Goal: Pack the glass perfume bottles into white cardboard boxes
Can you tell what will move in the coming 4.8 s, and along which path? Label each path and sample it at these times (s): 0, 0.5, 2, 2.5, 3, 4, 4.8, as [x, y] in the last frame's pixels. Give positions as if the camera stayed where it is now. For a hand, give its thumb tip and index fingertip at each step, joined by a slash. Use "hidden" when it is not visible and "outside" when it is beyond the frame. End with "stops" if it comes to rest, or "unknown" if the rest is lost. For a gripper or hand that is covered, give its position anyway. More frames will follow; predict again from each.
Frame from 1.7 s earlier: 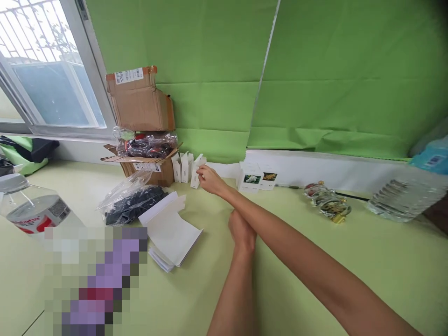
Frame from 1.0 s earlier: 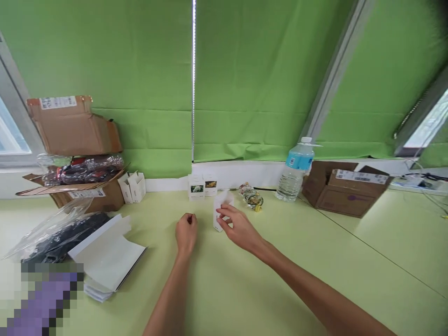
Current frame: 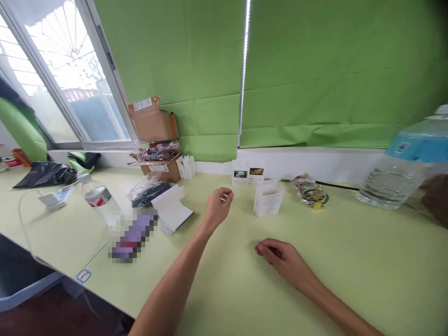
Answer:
white cardboard insert: [172, 208] [172, 208] [180, 202] [237, 220] [259, 229] [266, 230] [327, 196]
left hand: [231, 195]/[232, 195] [194, 194]/[196, 194] [171, 187]/[172, 184] [213, 203]/[215, 192] [245, 224]/[250, 209] [267, 257]/[264, 222] [278, 203]/[275, 189]
right hand: [259, 247]/[260, 258] [257, 247]/[259, 260] [257, 248]/[259, 261] [261, 246]/[250, 239] [280, 232]/[258, 232] [278, 235]/[268, 236] [350, 206]/[333, 203]

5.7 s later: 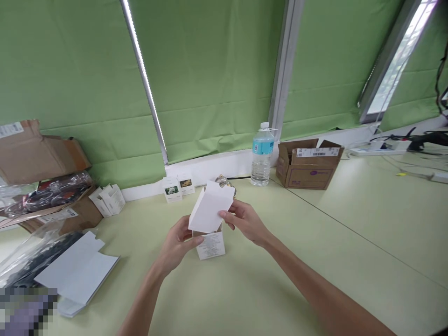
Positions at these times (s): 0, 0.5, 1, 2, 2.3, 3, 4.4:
small white printed perfume box: [211, 244] [211, 243] [212, 242] [213, 242] [213, 243] [209, 238] [192, 224]
white cardboard insert: [211, 208] [213, 208] [212, 211] [210, 212] [208, 216] [204, 220] [189, 212]
left hand: [204, 236]/[203, 219] [203, 237]/[195, 228] [202, 236]/[198, 230] [202, 239]/[202, 231] [203, 239]/[198, 225] [200, 236]/[193, 213] [188, 233]/[183, 219]
right hand: [221, 213]/[214, 207] [224, 214]/[216, 206] [223, 210]/[218, 199] [221, 212]/[217, 208] [217, 219]/[214, 202] [219, 221]/[216, 220] [216, 232]/[208, 221]

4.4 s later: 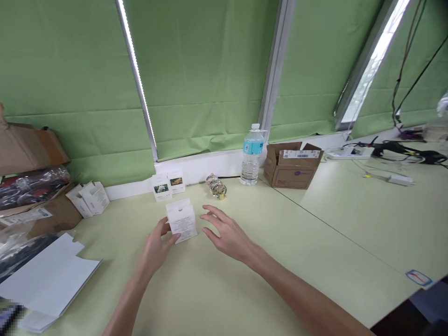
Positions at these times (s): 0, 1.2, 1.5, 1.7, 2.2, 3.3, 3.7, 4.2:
small white printed perfume box: [183, 223] [169, 216] stops
round glass perfume bottle: [218, 189] [218, 189] [218, 189] [218, 189] [218, 188] [209, 230] [192, 235] [197, 232]
gold perfume cap: [222, 197] [222, 197] [222, 197] [222, 197] [222, 196] [229, 234] stops
left hand: [179, 232]/[174, 218] [197, 236]/[196, 240] [194, 236]/[193, 240] [195, 236]/[194, 240] [195, 235]/[194, 238] [196, 237]/[193, 232] stops
right hand: [207, 230]/[200, 219] [222, 210]/[219, 206] [226, 194]/[226, 184] [223, 189]/[220, 181] [221, 191]/[221, 187] [217, 229]/[214, 220] [203, 234]/[199, 225] [233, 222]/[229, 219]

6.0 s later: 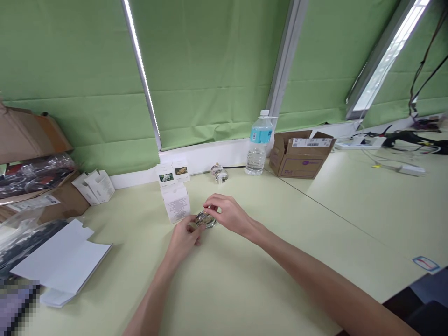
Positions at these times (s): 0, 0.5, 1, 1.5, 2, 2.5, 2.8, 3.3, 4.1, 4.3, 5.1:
gold perfume cap: [236, 220] [236, 220] [236, 220] [236, 220] [236, 220] [236, 220] [236, 220] [212, 202] [205, 207] stops
right hand: [207, 210]/[204, 211] [207, 211]/[206, 217] [207, 212]/[207, 219] [208, 212]/[210, 220] [205, 209]/[210, 219] [228, 212]/[228, 210] [241, 220]/[235, 219] [216, 204]/[211, 197] [208, 211]/[199, 208] [208, 211]/[199, 208] [207, 215]/[199, 209]

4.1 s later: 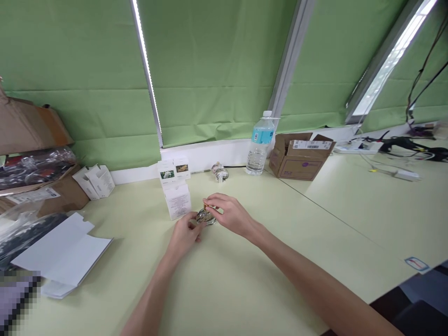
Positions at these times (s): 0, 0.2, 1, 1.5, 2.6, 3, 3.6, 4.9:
small white printed perfume box: [178, 201] [178, 201] [178, 201] [178, 202] [184, 207] [183, 209] [185, 207] [186, 204]
round glass perfume bottle: [206, 217] [206, 217] [204, 218] [208, 217] [177, 188] [179, 192] [181, 195] hidden
gold perfume cap: [206, 204] [206, 205] [205, 206] [207, 206] [187, 177] [187, 184] [185, 192] hidden
left hand: [205, 223]/[203, 219] [205, 223]/[202, 219] [206, 223]/[203, 220] [184, 207]/[179, 198] [176, 205]/[181, 201] [176, 204]/[173, 197] [178, 205]/[177, 194] [177, 196]/[183, 197]
right hand: [210, 209]/[201, 205] [209, 208]/[200, 205] [208, 212]/[201, 206] [207, 217]/[210, 216] [185, 188]/[187, 182] [184, 195]/[186, 190] [180, 197]/[187, 202] [195, 188]/[193, 195]

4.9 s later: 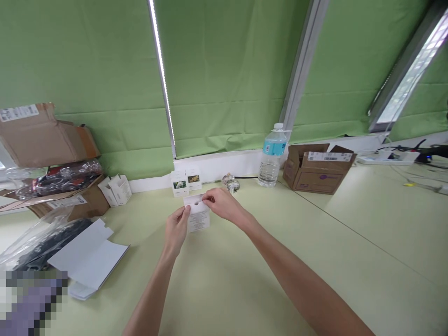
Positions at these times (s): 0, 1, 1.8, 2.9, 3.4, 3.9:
small white printed perfume box: [198, 216] [199, 218] [199, 219] [197, 216] [199, 215] [200, 198]
left hand: [191, 208]/[195, 208] [193, 212]/[194, 205] [192, 216]/[194, 208] [191, 219]/[193, 219] [194, 223]/[190, 211] [188, 220]/[189, 219]

